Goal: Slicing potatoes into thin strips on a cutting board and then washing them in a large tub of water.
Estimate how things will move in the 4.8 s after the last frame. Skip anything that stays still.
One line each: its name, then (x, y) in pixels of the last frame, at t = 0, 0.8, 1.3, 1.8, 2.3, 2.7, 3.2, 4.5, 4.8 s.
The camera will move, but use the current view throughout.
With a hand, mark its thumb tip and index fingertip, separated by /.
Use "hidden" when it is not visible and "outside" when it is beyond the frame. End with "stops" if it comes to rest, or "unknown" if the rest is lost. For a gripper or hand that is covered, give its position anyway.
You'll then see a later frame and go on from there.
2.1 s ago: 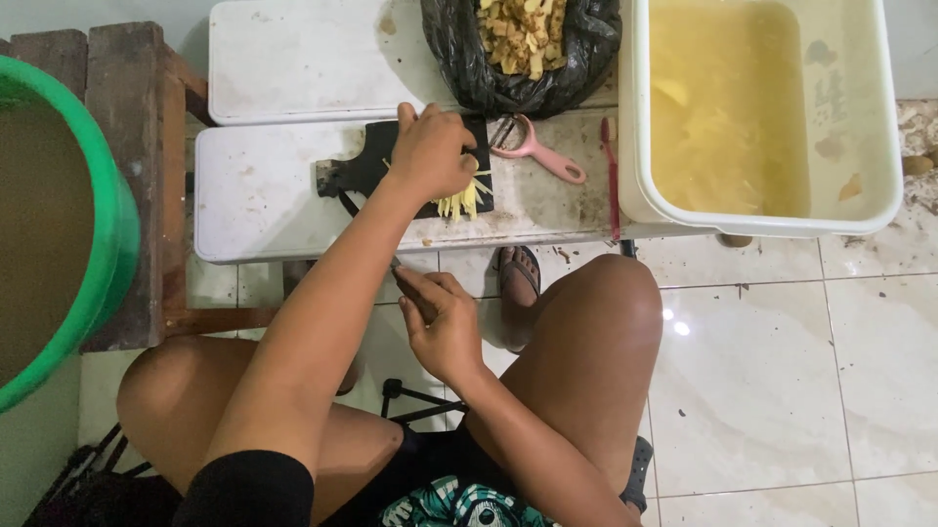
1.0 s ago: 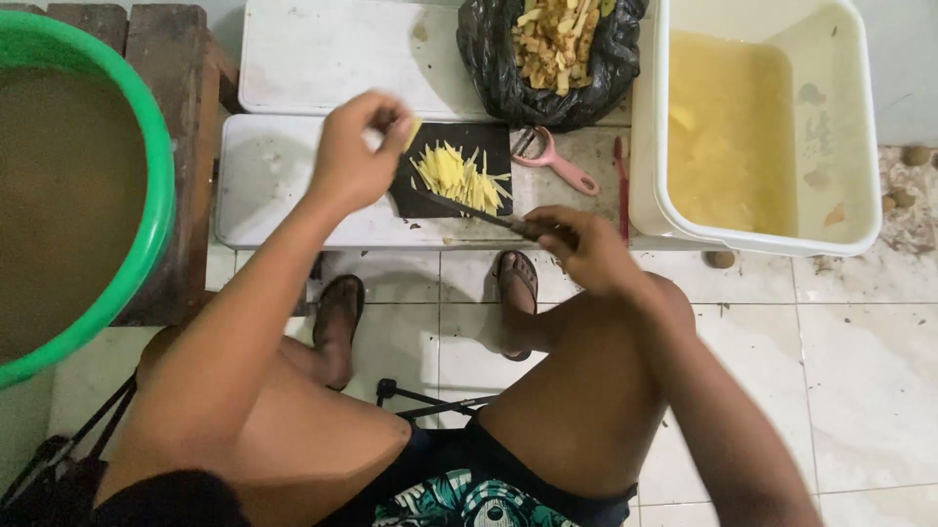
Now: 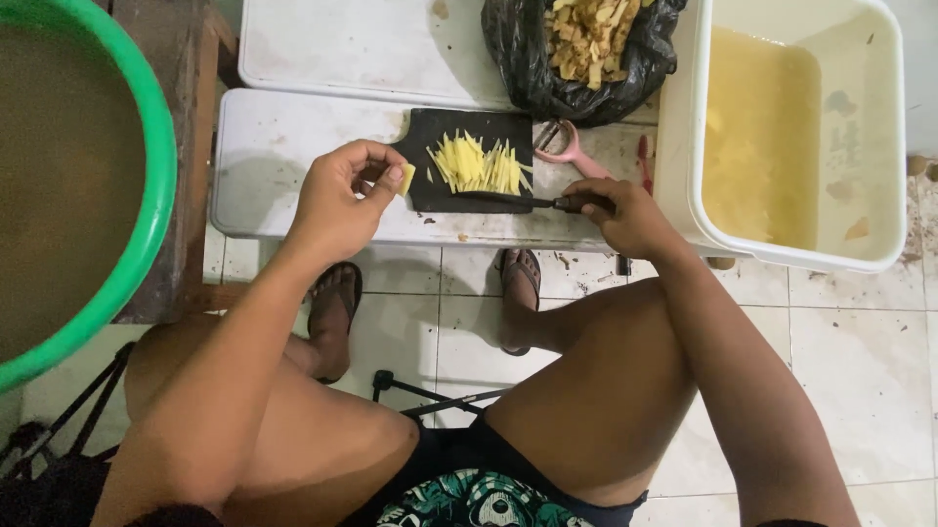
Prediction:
kitchen knife with wooden handle: (528, 202) (480, 190) (450, 199) (467, 190) (453, 201) (460, 195) (469, 203) stops
small potato slice: (406, 177) (387, 162) (398, 161) (402, 160) (404, 159) (405, 161) (404, 160) (433, 174) (429, 177)
left hand: (398, 171)/(404, 167) (376, 157)/(380, 152) (388, 155)/(392, 150) (388, 156)/(391, 150) (391, 156)/(391, 148) (393, 159)/(393, 151) (393, 159)/(393, 151) (418, 178)/(428, 172) (424, 190)/(423, 184)
right hand: (584, 209)/(567, 194) (508, 245)/(505, 213) (475, 248)/(469, 220) (484, 244)/(483, 213) (471, 256)/(469, 225) (474, 253)/(474, 222) (485, 253)/(484, 222) stops

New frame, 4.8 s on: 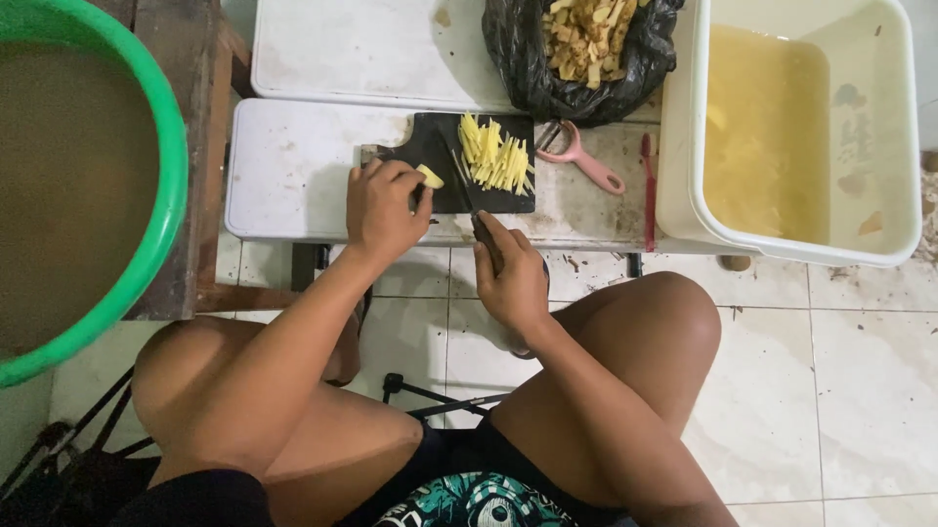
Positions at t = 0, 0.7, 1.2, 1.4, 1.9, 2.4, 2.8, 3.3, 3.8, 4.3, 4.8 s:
kitchen knife with wooden handle: (467, 199) (454, 223) (458, 225) (462, 224) (484, 230) (481, 222) (462, 218) (459, 222) (459, 220) (471, 216) (493, 227)
small potato slice: (429, 177) (436, 179) (440, 181) (442, 182) (437, 181) (436, 180) (437, 181) (438, 177) (436, 175) (448, 172) (450, 176)
left hand: (424, 189)/(424, 184) (426, 185)/(431, 186) (429, 187)/(431, 181) (431, 187)/(432, 180) (428, 188)/(431, 188) (425, 188)/(431, 187) (426, 189)/(426, 188) (429, 186)/(430, 182) (427, 186)/(430, 183) (434, 192)/(442, 180) (440, 194)/(445, 184)
right hand: (482, 247)/(482, 217) (470, 272)/(469, 242) (472, 270)/(468, 239) (475, 271)/(474, 242) (501, 278)/(499, 250) (496, 276)/(496, 247) (475, 266)/(474, 235) (472, 270)/(468, 239) (473, 268)/(471, 236) (483, 268)/(482, 239) (505, 280)/(503, 251)

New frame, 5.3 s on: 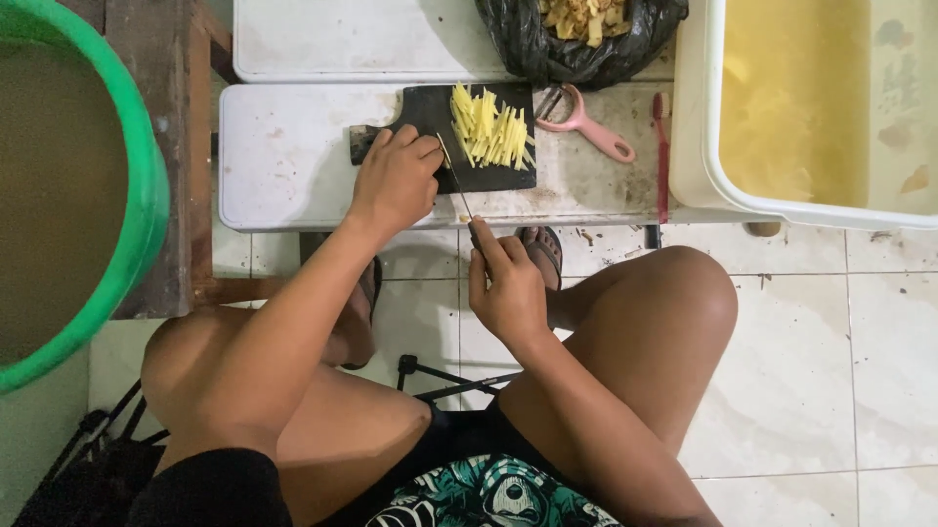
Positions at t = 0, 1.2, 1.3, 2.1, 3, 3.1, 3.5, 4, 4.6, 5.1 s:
left hand: (434, 174)/(438, 159) (432, 169)/(437, 160) (433, 169)/(437, 163) (433, 172)/(434, 166) (433, 170)/(435, 166) (432, 172)/(435, 167) (433, 172)/(435, 167) (432, 172)/(431, 170) (431, 174)/(433, 170) (401, 153)/(410, 149)

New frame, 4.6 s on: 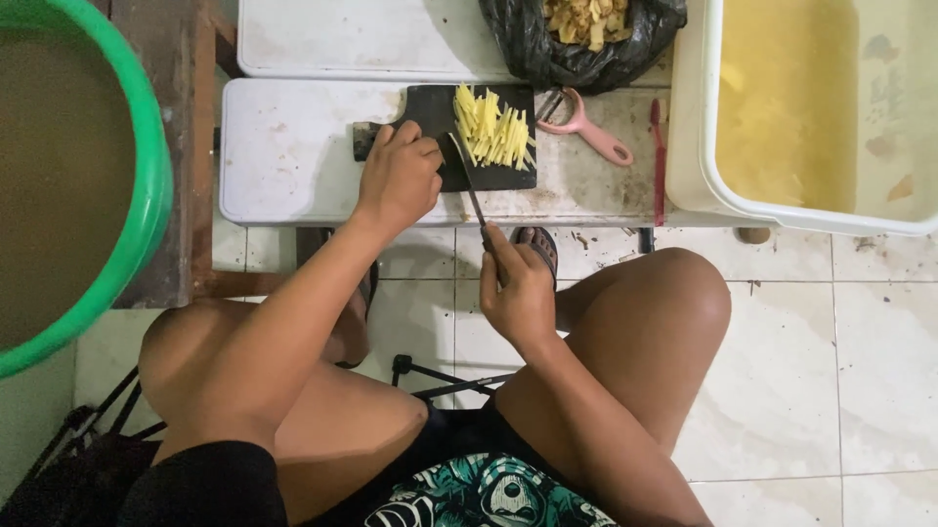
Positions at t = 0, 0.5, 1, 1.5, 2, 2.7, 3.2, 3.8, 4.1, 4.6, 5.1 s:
kitchen knife with wooden handle: (478, 208) (459, 205) (487, 194) (475, 195) (501, 197) (614, 166) (606, 212) (907, 110) outside outside (567, 172)
black cutting board: (460, 138) (460, 138) (460, 138) (460, 138) (459, 144) (468, 170) (554, 130) (801, 52) (825, 24) (649, 35) (459, 169)
pile of thin potato strips: (492, 129) (492, 129) (492, 129) (492, 129) (489, 134) (492, 155) (593, 106) (867, 31) hidden hidden hidden
left hand: (434, 171)/(435, 168) (404, 150)/(414, 146) (442, 172)/(459, 150) (427, 171)/(447, 138) (395, 174)/(399, 124) (409, 223)/(394, 179) (472, 183)/(469, 126) (727, 61)/(742, 20) (741, 37)/(749, 15) (565, 88)/(574, 19) (393, 202)/(393, 149)
right hand: (492, 257)/(489, 227) (480, 256)/(475, 226) (502, 245)/(492, 215) (494, 248)/(482, 221) (508, 236)/(511, 204) (613, 233)/(630, 204) (618, 272)/(638, 229) (893, 169)/(925, 133) (930, 138)/(930, 132) outside (602, 213)/(598, 180)

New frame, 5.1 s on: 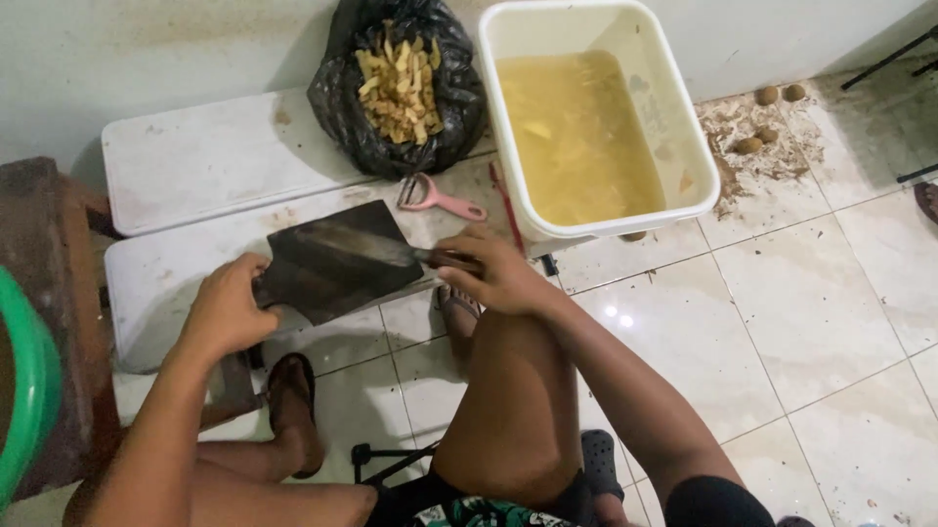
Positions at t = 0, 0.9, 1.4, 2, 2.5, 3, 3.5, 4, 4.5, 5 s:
kitchen knife with wooden handle: (399, 252) (364, 227) stops
black cutting board: (337, 263) (335, 248) (348, 221) stops
bunch of thick potato slices: hidden hidden hidden (581, 72) (559, 53) (564, 66) (568, 69) stops
left hand: (276, 312)/(268, 266) (275, 285)/(276, 245) (357, 240)/(365, 224) (586, 87)/(557, 60) (562, 66)/(563, 63) (563, 68)/(570, 68) (571, 51)/(572, 54) (579, 57)/(578, 61) (571, 56)/(570, 47) (575, 62)/(573, 49)
right hand: (440, 274)/(433, 248) (497, 159)/(477, 151) (534, 157)/(529, 142) (579, 66)/(584, 71) (564, 158)/(546, 128) (592, 99)/(598, 95) (586, 152)/(604, 150) (633, 206)/(620, 198) (639, 137)/(615, 132) (606, 218)/(600, 192)

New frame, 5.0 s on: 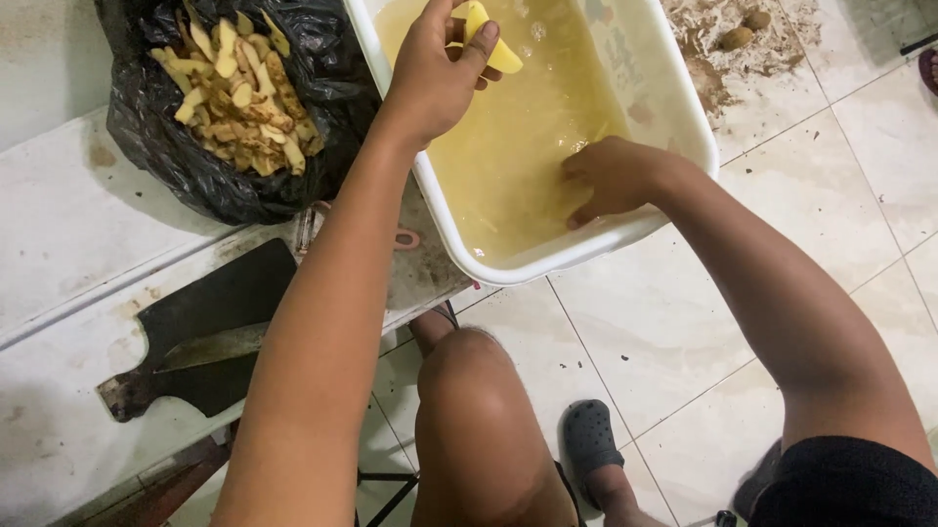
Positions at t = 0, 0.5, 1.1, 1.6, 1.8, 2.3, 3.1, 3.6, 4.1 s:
bunch of thick potato slices: (491, 41) (490, 42) (498, 65) (481, 42) (484, 38) (471, 40) (471, 38) (478, 61) (531, 124)
handful of wet potato strips: hidden (533, 188) (545, 72) (592, 70) hidden hidden hidden hidden hidden
left hand: (492, 24)/outside (492, 25)/outside (540, 64)/(533, 58) (492, 39)/(499, 20) (492, 31)/(496, 25) (470, 31)/outside (469, 4)/(480, 9) (480, 21)/(483, 27) (498, 72)/(524, 100)
right hand: (572, 226)/(562, 181) (545, 190)/(542, 200) (527, 65)/(542, 85) (577, 76)/(580, 68) (558, 116)/(552, 68) (538, 137)/(536, 120) (499, 71)/(537, 88) (506, 165)/(500, 168) (543, 113)/(549, 101)

